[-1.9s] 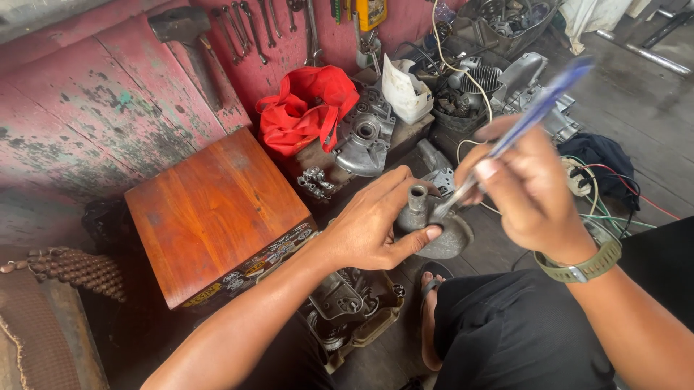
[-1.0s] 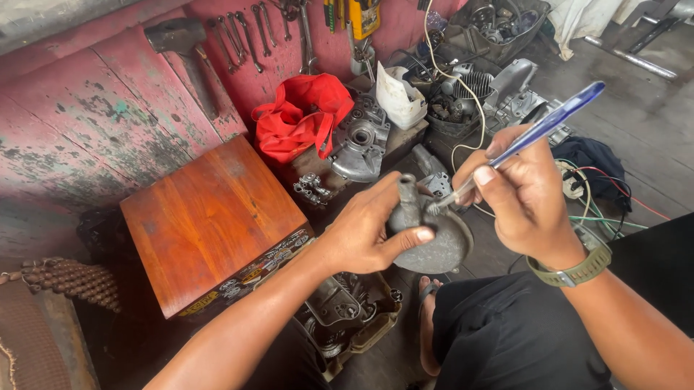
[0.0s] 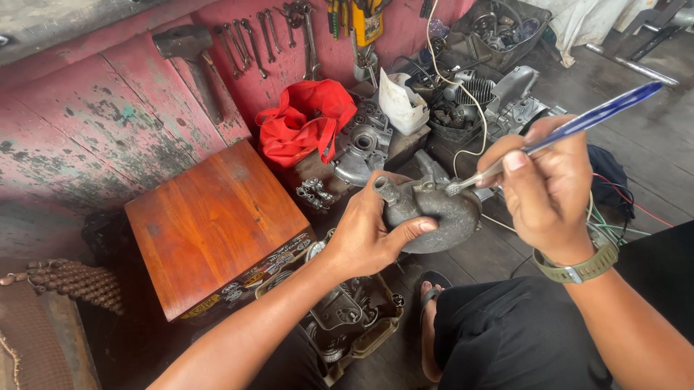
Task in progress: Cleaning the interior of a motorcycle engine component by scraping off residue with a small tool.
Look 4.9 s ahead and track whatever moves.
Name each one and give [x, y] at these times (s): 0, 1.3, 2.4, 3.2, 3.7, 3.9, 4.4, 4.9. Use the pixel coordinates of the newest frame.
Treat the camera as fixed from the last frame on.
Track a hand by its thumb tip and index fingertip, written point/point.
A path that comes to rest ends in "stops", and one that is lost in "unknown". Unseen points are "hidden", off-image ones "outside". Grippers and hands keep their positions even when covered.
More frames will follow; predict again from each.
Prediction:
round grey metal engine cover: [436, 214] [434, 215] [435, 221] [436, 226] [433, 227] [430, 227] [432, 190] [384, 188]
blue-handled toothbrush: [553, 136] [551, 133] [533, 133] [525, 136] [532, 138] [528, 136] hidden hidden
left hand: [428, 224]/[412, 187] [429, 225]/[406, 187] [429, 224]/[410, 188] [426, 227]/[413, 195] [422, 226]/[412, 192] [422, 225]/[409, 194] [414, 204]/[402, 166] [130, 225]/[83, 238]
right hand: [515, 155]/[527, 140] [506, 154]/[521, 142] [499, 155]/[510, 141] [494, 158]/[501, 142] [498, 160]/[509, 143] [497, 158]/[507, 141] [474, 140]/[445, 154] [407, 162]/[393, 157]

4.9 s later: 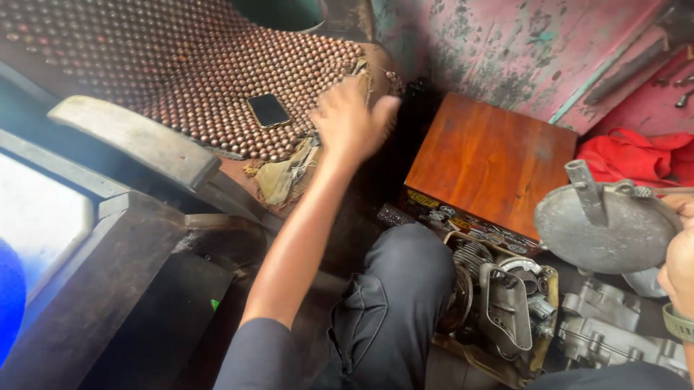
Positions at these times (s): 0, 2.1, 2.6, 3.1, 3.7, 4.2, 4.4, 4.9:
round grey metal engine cover: [605, 227] hidden hidden [693, 299] outside outside outside outside
black smartphone: [268, 109] [384, 158] [374, 157] [377, 161] [569, 191] stops
left hand: [393, 104]/[355, 92] [390, 182]/[363, 156] [381, 180]/[356, 153] [387, 176]/[358, 155] outside outside outside outside

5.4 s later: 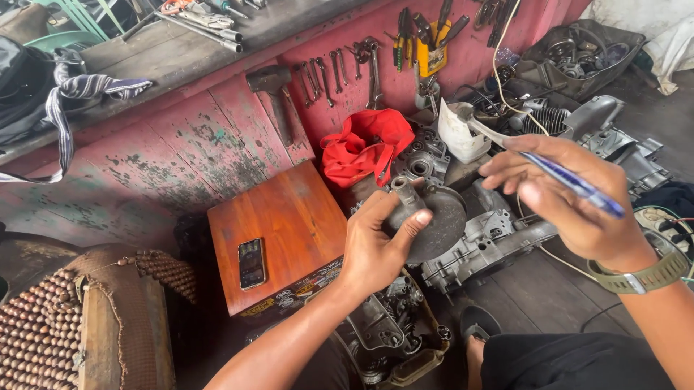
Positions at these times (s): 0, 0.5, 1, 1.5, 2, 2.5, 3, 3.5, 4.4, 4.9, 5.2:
round grey metal engine cover: [430, 221] [421, 217] [430, 232] [432, 235] [436, 230] [436, 235] [437, 231] [438, 229] [437, 221] stops
blue-handled toothbrush: [537, 160] [494, 153] [471, 197] [486, 182] [477, 193] [490, 179] [484, 199] [485, 189] [495, 185] [483, 202] [480, 208]
left hand: [428, 215]/[422, 184] [425, 208]/[411, 203] [436, 212]/[416, 215] [434, 210]/[420, 213] [443, 213]/[426, 214] [441, 214]/[426, 216] [444, 219]/[433, 215] [445, 219]/[433, 212] [446, 221]/[435, 205] [445, 218]/[433, 200] [438, 222]/[429, 201]
right hand: [522, 191]/[505, 146] [497, 191]/[493, 162] [474, 205]/[458, 188] [487, 188]/[483, 181] [475, 194]/[473, 189] [494, 177]/[500, 173] [465, 204]/[478, 196] [476, 193]/[485, 187] [491, 193]/[501, 185] [474, 207]/[473, 199] [467, 217]/[472, 207]

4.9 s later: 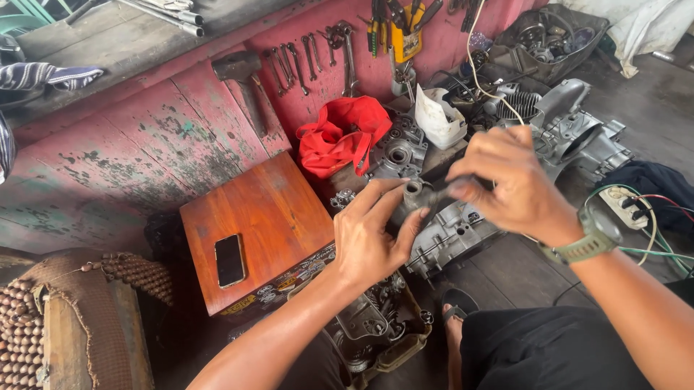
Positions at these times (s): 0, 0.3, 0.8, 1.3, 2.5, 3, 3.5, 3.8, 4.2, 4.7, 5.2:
round grey metal engine cover: [413, 208] [412, 208] [412, 208] [414, 215] [410, 228] [410, 231] [408, 226] [408, 223] [405, 221] [400, 210] [403, 211]
blue-handled toothbrush: [461, 188] [458, 195] [453, 192] [464, 168] [437, 185] hidden hidden hidden hidden hidden hidden
left hand: [423, 207]/[410, 189] [417, 211]/[407, 190] [418, 210]/[406, 191] [426, 209]/[406, 195] [417, 209]/[397, 206] [417, 212]/[399, 209] [417, 212]/[400, 205] [418, 213]/[401, 201] [416, 210]/[398, 196] [416, 210]/[398, 191] [420, 213]/[405, 194]
right hand: [452, 194]/[451, 187] [445, 205]/[450, 195] [445, 194]/[453, 186] [459, 173]/[463, 172] [437, 186]/[438, 180] [432, 193]/[426, 191] [443, 189]/[428, 191] [445, 196]/[422, 198] [453, 182]/[427, 190] [434, 192]/[430, 188] [442, 172]/[434, 174]

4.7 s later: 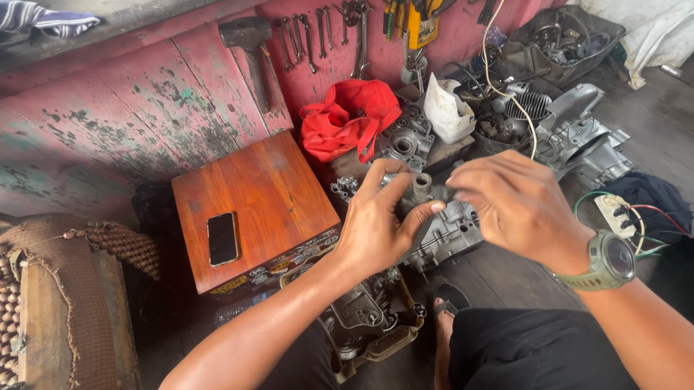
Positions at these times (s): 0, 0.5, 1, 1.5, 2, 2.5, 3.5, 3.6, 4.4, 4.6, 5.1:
round grey metal engine cover: [421, 204] [423, 205] [417, 224] [417, 229] [417, 230] [418, 234] [419, 235] [419, 234] [414, 234] stops
blue-handled toothbrush: hidden hidden [470, 174] [474, 169] [481, 159] [474, 162] [478, 159] stops
left hand: [439, 205]/[419, 184] [442, 209]/[426, 187] [442, 211]/[425, 181] [444, 211]/[426, 185] [443, 211]/[429, 180] [444, 209]/[432, 193] [445, 210]/[432, 194] [447, 210]/[434, 194] [442, 213]/[425, 188] stops
right hand: [459, 188]/[456, 183] [470, 168]/[460, 169] [469, 188]/[445, 190] [461, 191]/[446, 191] [462, 185]/[452, 180] [449, 204]/[436, 192] [456, 197]/[435, 185] [449, 205]/[428, 193] [458, 196]/[448, 187] stops

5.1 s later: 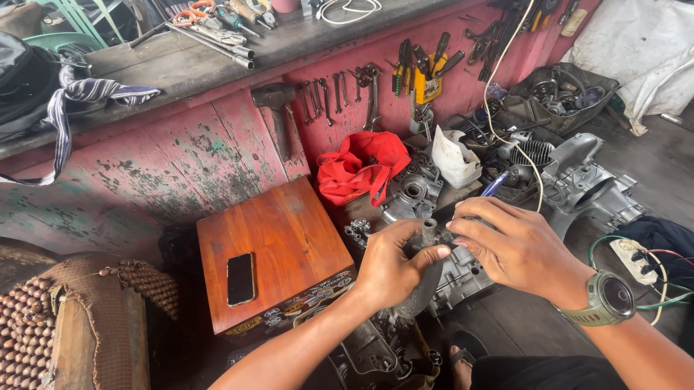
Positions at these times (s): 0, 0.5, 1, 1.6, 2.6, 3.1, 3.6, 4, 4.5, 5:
left hand: [448, 250]/[431, 232] [450, 249]/[434, 238] [453, 249]/[432, 244] [452, 251]/[435, 235] [453, 253]/[440, 230] [454, 256]/[438, 231] [454, 254]/[442, 230] [452, 254]/[439, 230] [455, 255]/[442, 237] [455, 255]/[446, 239]
right hand: [463, 235]/[453, 228] [466, 234]/[455, 227] [463, 242]/[455, 232] [461, 240]/[451, 231] [467, 234]/[456, 228] [468, 235]/[455, 228] [463, 240]/[452, 234] [461, 237]/[450, 230] [468, 233]/[459, 227] [460, 246]/[450, 242]

